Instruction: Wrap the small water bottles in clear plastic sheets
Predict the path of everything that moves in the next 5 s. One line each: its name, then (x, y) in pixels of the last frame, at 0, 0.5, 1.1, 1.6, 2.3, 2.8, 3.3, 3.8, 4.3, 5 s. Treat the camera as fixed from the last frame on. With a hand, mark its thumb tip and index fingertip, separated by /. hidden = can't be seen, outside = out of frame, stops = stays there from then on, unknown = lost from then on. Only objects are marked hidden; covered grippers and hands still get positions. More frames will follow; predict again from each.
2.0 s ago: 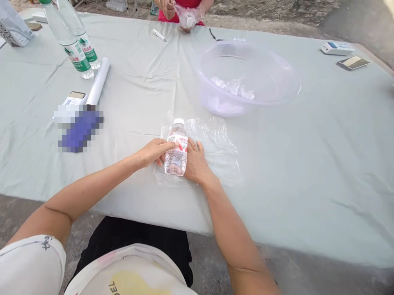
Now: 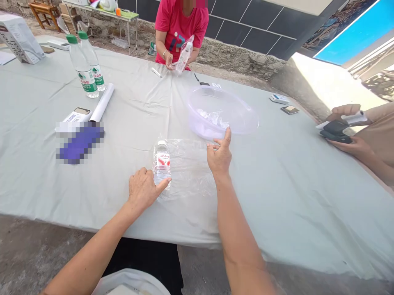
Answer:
small water bottle with red label: (163, 166) (161, 164) (152, 165) (160, 162) (163, 166) (170, 168) (188, 172) (205, 174) (213, 176) (176, 159)
clear plastic sheet: (187, 168) (187, 168) (178, 181) (176, 171) (177, 176) (181, 174) (196, 176) (208, 174) (216, 174) (174, 158)
left hand: (166, 178)/(153, 186) (159, 176)/(148, 184) (148, 176)/(138, 182) (167, 184)/(151, 176) (168, 185)/(159, 180) (169, 189)/(174, 198) (206, 208)/(206, 212) (219, 219)/(214, 224) (213, 188)/(207, 179) (165, 173)/(166, 153)
right hand: (208, 146)/(227, 128) (220, 136)/(238, 122) (179, 160)/(179, 153) (185, 178)/(180, 174) (161, 147)/(156, 152) (179, 157)/(170, 152) (203, 164)/(196, 158) (204, 180)/(210, 181) (218, 185)/(218, 177) (201, 147)/(193, 146)

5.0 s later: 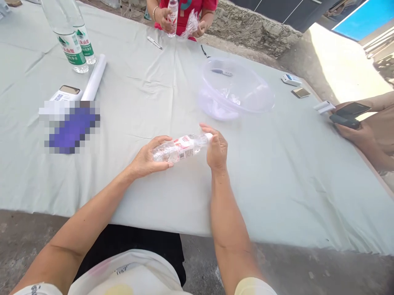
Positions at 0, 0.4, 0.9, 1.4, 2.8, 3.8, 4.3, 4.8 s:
small water bottle with red label: (182, 147) (174, 148) (188, 139) (169, 79) stops
clear plastic sheet: (182, 147) (174, 148) (188, 139) (169, 79) stops
clear plastic sheet: hidden hidden hidden hidden hidden (187, 151) (172, 160) (172, 162)
left hand: (171, 164)/(172, 142) (152, 134)/(156, 143) (181, 164)/(173, 146) (178, 162)/(180, 158) (177, 159)/(178, 157) (157, 140)/(154, 138) (143, 139)/(148, 138) (129, 138)/(136, 136)
right hand: (215, 135)/(202, 133) (201, 142)/(188, 139) (215, 116)/(192, 126) (168, 56)/(172, 67) (223, 74)/(222, 78) (192, 143)/(181, 146) (179, 153)/(180, 151) (232, 147)/(230, 143)

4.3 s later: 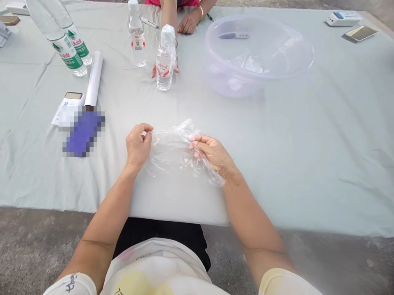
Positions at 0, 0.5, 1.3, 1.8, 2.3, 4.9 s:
small water bottle with red label: (137, 35) (137, 35) (137, 35) (137, 35) (137, 35) (225, 129)
clear plastic sheet: (182, 152) (182, 154) (177, 152) (192, 147) (186, 155) (195, 152)
left hand: (148, 135)/(152, 133) (135, 135)/(141, 133) (151, 138)/(156, 136) (160, 147)/(146, 134) (183, 157)/(193, 155) (217, 129)/(215, 139)
right hand: (188, 144)/(190, 142) (251, 128)/(248, 124) (171, 126)/(177, 116) (202, 135)/(205, 121) (190, 147)/(189, 136) unknown

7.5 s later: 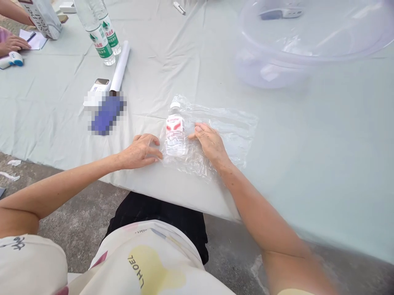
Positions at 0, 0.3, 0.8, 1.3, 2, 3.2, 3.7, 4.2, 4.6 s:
small water bottle with red label: (176, 131) (162, 131) (149, 124) (178, 130) (185, 133) (194, 140) (205, 137) (214, 137) (229, 137)
clear plastic sheet: (208, 139) (208, 139) (208, 139) (208, 139) (204, 142) (205, 146) (217, 140) (220, 138) (228, 136)
left hand: (157, 159)/(160, 161) (165, 140)/(153, 146) (149, 125)/(146, 110) (177, 136)/(178, 115) (193, 145)/(181, 122) (183, 165)/(189, 171) (212, 169)/(218, 174) (232, 179)/(236, 175) (247, 210)/(248, 186)
right hand: (194, 129)/(185, 141) (190, 135)/(184, 141) (178, 150)/(184, 138) (179, 149)/(184, 137) (232, 120)/(228, 115) (205, 116)/(196, 121) (234, 117)/(220, 112) (207, 130)/(217, 119) (237, 124)/(230, 134)

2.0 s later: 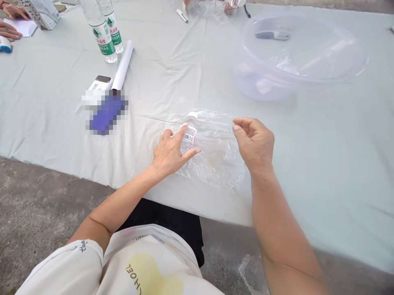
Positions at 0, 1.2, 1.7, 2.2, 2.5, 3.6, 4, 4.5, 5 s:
small water bottle with red label: (187, 137) (196, 144) (206, 142) (214, 142) (228, 143) (255, 138) (214, 124) (218, 134) (200, 137)
clear plastic sheet: (208, 147) (210, 151) (220, 146) (222, 144) (228, 143) (255, 136) (215, 121) (217, 133) (199, 136)
left hand: (197, 149)/(184, 126) (188, 169)/(193, 175) (214, 173)/(218, 179) (231, 184)/(234, 180) (243, 213)/(244, 191) (235, 151)/(238, 145) (229, 140)/(221, 132) (211, 154)/(215, 125) (179, 115)/(186, 127)
right hand: (235, 128)/(230, 123) (208, 122)/(199, 126) (236, 125)/(222, 120) (209, 135)/(218, 126) (237, 131)/(230, 140) (244, 150)/(258, 138) (212, 149)/(221, 127) (247, 90)/(235, 110) (201, 106)/(194, 123)

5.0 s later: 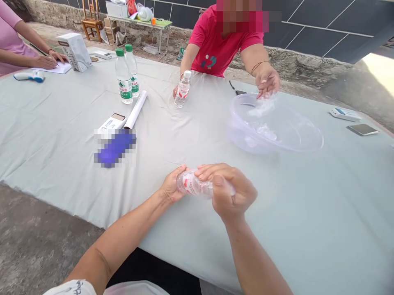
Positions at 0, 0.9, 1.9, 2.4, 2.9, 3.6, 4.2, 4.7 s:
small water bottle with red label: (183, 89) (183, 89) (183, 89) (183, 96) (184, 103) (193, 163) (185, 161) (183, 161)
small water bottle with red label: (203, 184) (199, 153) (216, 113) stops
clear plastic sheet: (203, 184) (199, 153) (216, 113) stops
translucent purple plastic basin: (272, 125) (272, 125) (272, 125) (272, 125) (272, 125) (272, 125) (264, 128) (266, 130)
left hand: (186, 161)/(191, 173) (181, 155)/(192, 155) (193, 168)/(192, 170) (193, 165)/(193, 169) (187, 160)/(188, 164) (191, 175)/(185, 157) (185, 172)/(179, 156) (185, 167)/(176, 153)
right hand: (215, 174)/(208, 185) (196, 148)/(192, 153) (202, 126)/(203, 123) unknown

